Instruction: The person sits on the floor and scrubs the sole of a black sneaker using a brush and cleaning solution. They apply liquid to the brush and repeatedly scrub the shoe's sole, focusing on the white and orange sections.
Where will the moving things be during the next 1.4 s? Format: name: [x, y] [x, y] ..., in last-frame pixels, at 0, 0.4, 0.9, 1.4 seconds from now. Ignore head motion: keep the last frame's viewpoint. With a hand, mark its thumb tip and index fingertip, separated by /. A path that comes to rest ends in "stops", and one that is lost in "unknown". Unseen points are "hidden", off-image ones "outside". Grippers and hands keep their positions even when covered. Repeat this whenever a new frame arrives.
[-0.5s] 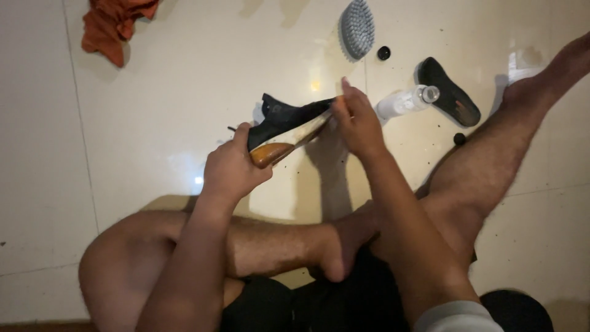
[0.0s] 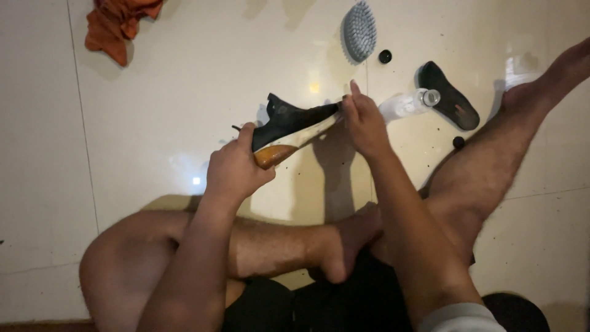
black sneaker with white and orange sole: [292, 129] [293, 128] [297, 122] [307, 119]
small orange-backed brush: [348, 109] [347, 119] [288, 154] [298, 154]
left hand: [276, 167]/[251, 128] [277, 166]/[253, 127] [272, 171]/[261, 125] [282, 170]/[273, 127]
right hand: [345, 102]/[350, 83] [336, 112]/[344, 96] [269, 172]/[282, 127] [284, 170]/[287, 131]

